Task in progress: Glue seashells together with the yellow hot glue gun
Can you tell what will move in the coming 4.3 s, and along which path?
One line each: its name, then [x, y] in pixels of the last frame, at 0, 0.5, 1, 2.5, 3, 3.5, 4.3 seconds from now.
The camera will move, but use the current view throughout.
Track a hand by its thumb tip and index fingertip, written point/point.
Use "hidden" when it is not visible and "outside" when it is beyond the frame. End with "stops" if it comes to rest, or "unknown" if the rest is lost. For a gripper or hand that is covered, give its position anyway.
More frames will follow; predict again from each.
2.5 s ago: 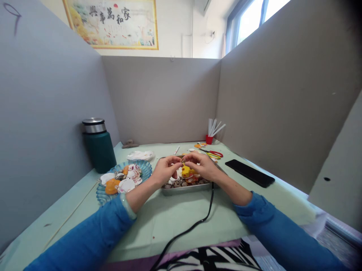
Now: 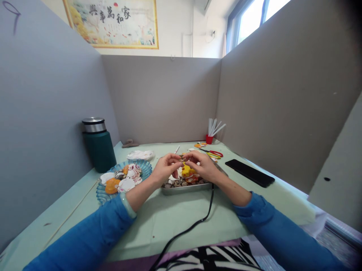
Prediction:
left hand: [184, 163]/[181, 160] [183, 161]/[179, 160] [181, 160]/[178, 160] [187, 167]/[183, 162] [186, 166]/[184, 167] [184, 162]/[183, 167] [183, 162]/[182, 162]

